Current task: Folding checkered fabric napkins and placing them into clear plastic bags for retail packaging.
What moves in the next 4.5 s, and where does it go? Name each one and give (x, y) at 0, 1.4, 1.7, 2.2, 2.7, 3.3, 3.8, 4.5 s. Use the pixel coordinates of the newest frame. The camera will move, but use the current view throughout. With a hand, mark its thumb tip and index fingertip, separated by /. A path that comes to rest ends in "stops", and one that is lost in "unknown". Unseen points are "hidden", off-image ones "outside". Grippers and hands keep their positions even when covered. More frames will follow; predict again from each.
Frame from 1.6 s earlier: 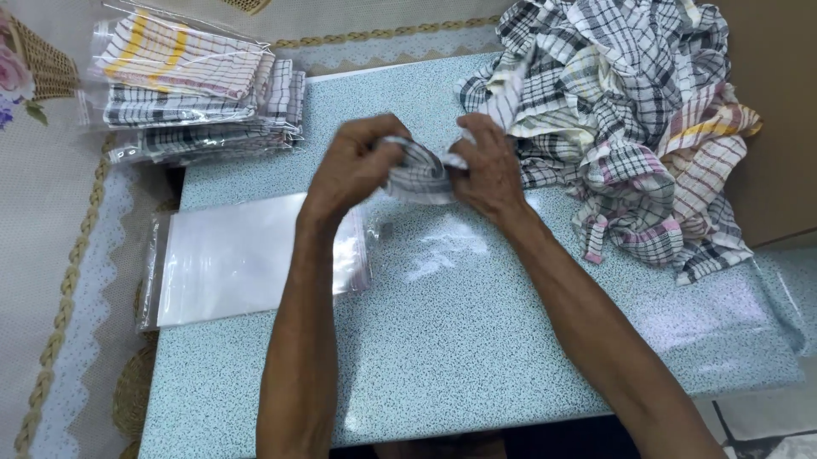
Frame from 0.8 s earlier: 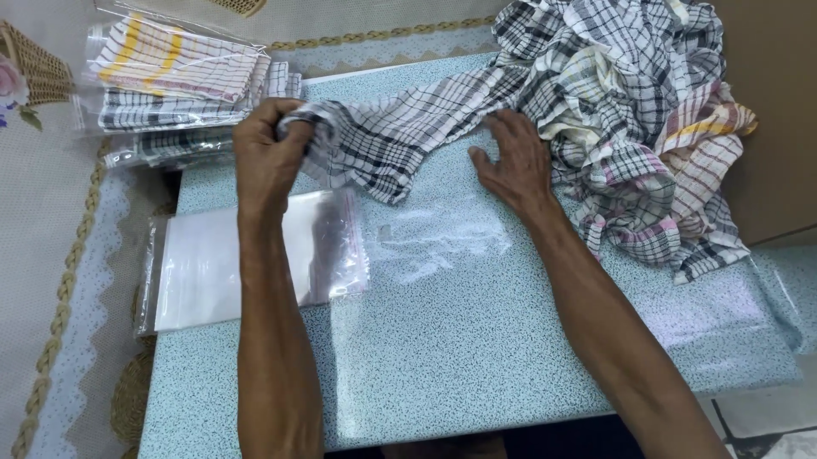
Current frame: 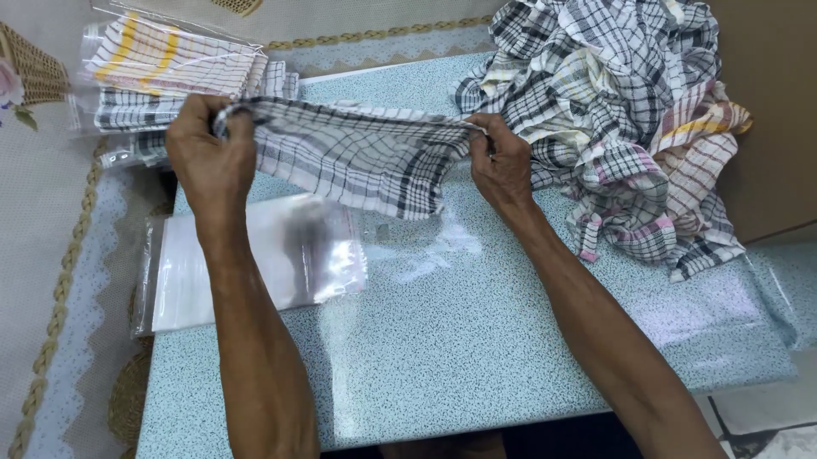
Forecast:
black-and-white checkered napkin: (357, 153) (399, 204) (389, 186) (393, 218) (374, 142) (417, 183) (393, 134) (369, 140)
left hand: (233, 115)/(240, 117) (417, 166)/(425, 126) (372, 127)/(383, 122) (421, 174)/(428, 150) (252, 83)/(236, 96) (432, 161)/(419, 111) (299, 82)/(303, 80) (287, 95)/(277, 90)
right hand: (477, 130)/(470, 123) (433, 156)/(426, 136) (435, 161)/(431, 153) (424, 166)/(421, 164) (471, 141)/(469, 128) (446, 147)/(443, 143) (463, 136)/(469, 131) (467, 154)/(482, 133)

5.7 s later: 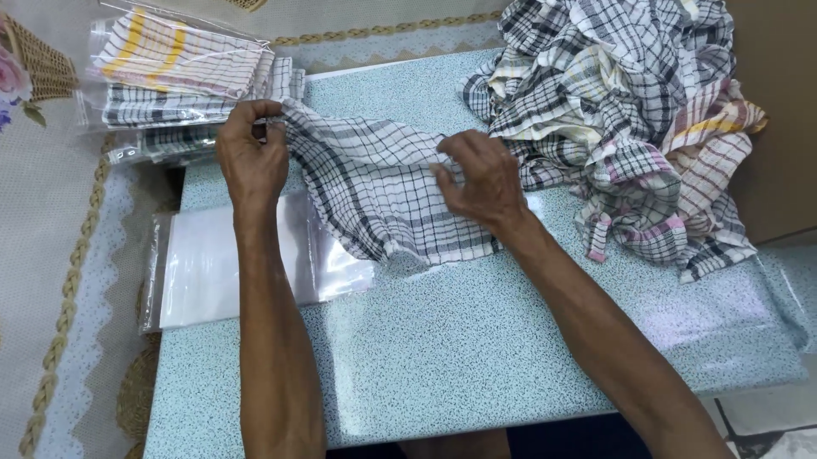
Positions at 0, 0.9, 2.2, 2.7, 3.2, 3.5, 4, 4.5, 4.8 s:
black-and-white checkered napkin: (386, 191) (440, 166) (460, 161) (460, 160) (465, 161) (465, 161) (463, 159) (477, 169) (472, 157)
left hand: (275, 131)/(281, 110) (355, 143)/(379, 133) (387, 205)/(386, 162) (402, 205)/(401, 132) (398, 189)/(402, 171) (386, 181)/(388, 152) (388, 142)/(376, 158) (386, 176)/(398, 162) (382, 184)/(398, 148)
right hand: (440, 165)/(440, 149) (382, 231)/(388, 218) (416, 184)/(407, 174) (416, 188)/(410, 182) (415, 185)/(402, 174) (414, 180)/(410, 184) (418, 191)/(409, 194) (411, 177)/(411, 181) (419, 176)/(417, 178)

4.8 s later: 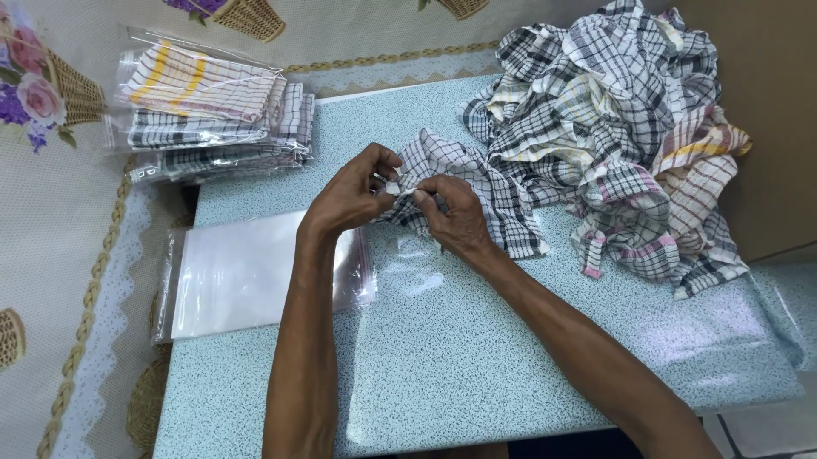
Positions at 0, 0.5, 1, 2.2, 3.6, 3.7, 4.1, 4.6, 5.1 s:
black-and-white checkered napkin: (470, 176) (473, 175) (476, 178) (367, 179) (350, 187) (350, 187) (357, 163) (418, 227) (425, 225)
left hand: (385, 201)/(399, 167) (392, 185)/(407, 174) (386, 179)/(408, 166) (299, 118)/(321, 92) (237, 124)/(246, 99) (236, 121)/(244, 95) (282, 120)/(291, 107) (431, 325)/(450, 313) (441, 319)/(447, 308)
right hand: (419, 193)/(418, 195) (420, 189)/(417, 190) (416, 196)/(420, 204) (425, 197)/(443, 199) (457, 189)/(454, 190) (452, 189)/(450, 189) (443, 142)/(443, 135) (448, 134)/(468, 160) (424, 176)/(452, 132)

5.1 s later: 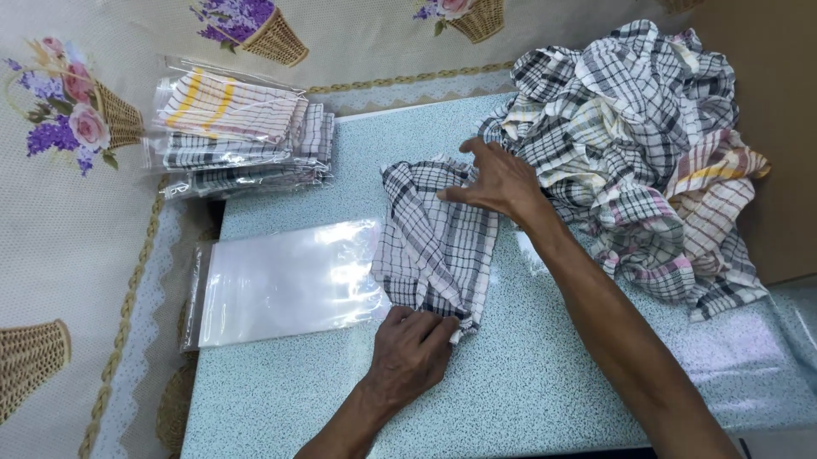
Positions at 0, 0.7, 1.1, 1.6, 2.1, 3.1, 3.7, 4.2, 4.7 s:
black-and-white checkered napkin: (437, 242) (417, 242) (375, 220) (416, 243) (414, 245) (424, 249) (425, 251) (427, 245) (429, 245)
left hand: (451, 334)/(456, 323) (446, 329)/(452, 319) (381, 323)/(381, 322) (461, 335)/(467, 327) (465, 337)/(467, 329) stops
right hand: (436, 195)/(464, 152) (434, 180)/(429, 144) (387, 106)/(381, 84) (447, 149)/(450, 133) (434, 172)/(435, 167) (408, 197)/(431, 143) (392, 208)/(415, 150) (436, 184)/(420, 155) (484, 179)/(483, 164)

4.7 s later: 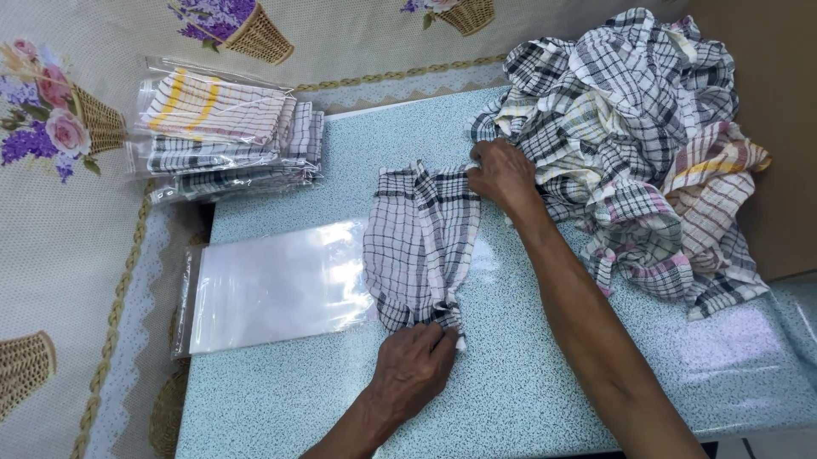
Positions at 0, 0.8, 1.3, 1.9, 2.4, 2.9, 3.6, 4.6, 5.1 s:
black-and-white checkered napkin: (421, 245) (417, 267) (420, 268) (421, 268) (421, 272) (428, 270) stops
left hand: (455, 344)/(457, 330) (391, 190)/(389, 175) (408, 188)/(395, 181) (403, 180)/(398, 163) (407, 184)/(408, 156) (410, 179)/(409, 163) (413, 176)/(406, 152) (405, 175)/(395, 150) (403, 181)/(405, 146)
right hand: (476, 176)/(476, 160) (443, 171)/(434, 166) (429, 180)/(428, 168) (424, 182)/(416, 161) (424, 177)/(416, 169) (430, 168)/(423, 163) (429, 171)/(418, 165) (428, 173)/(419, 168) (414, 185)/(414, 171)

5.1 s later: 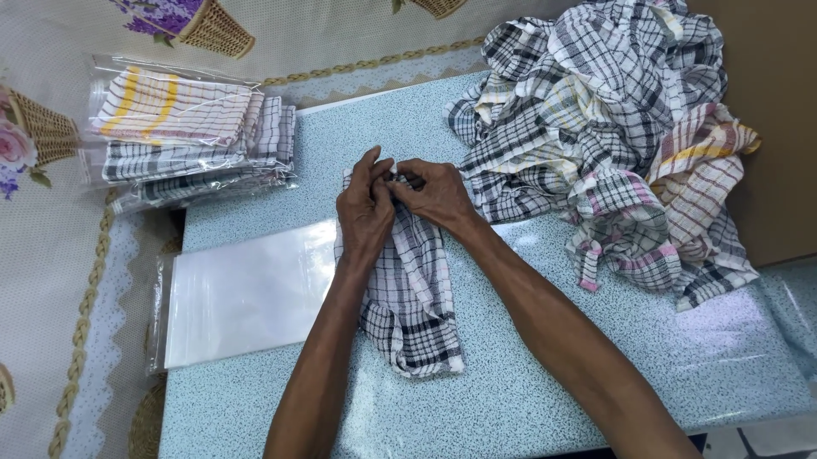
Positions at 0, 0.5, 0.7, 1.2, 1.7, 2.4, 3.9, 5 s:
black-and-white checkered napkin: (408, 274) (392, 229) (394, 263) (410, 241) (337, 239) (396, 220) (384, 228) (381, 223)
left hand: (378, 182)/(378, 145) (423, 267)/(431, 264) (455, 379)/(444, 349) (430, 360)/(433, 355) (275, 384)/(269, 381) (438, 318)/(441, 316) (362, 328)/(369, 315) (408, 288)/(394, 240)
right hand: (391, 184)/(391, 170) (408, 172)/(404, 163) (411, 169)/(405, 164) (454, 128)/(452, 131) (380, 103)/(379, 105) (420, 123)/(422, 120) (370, 188)/(390, 161) (370, 189)/(391, 162)

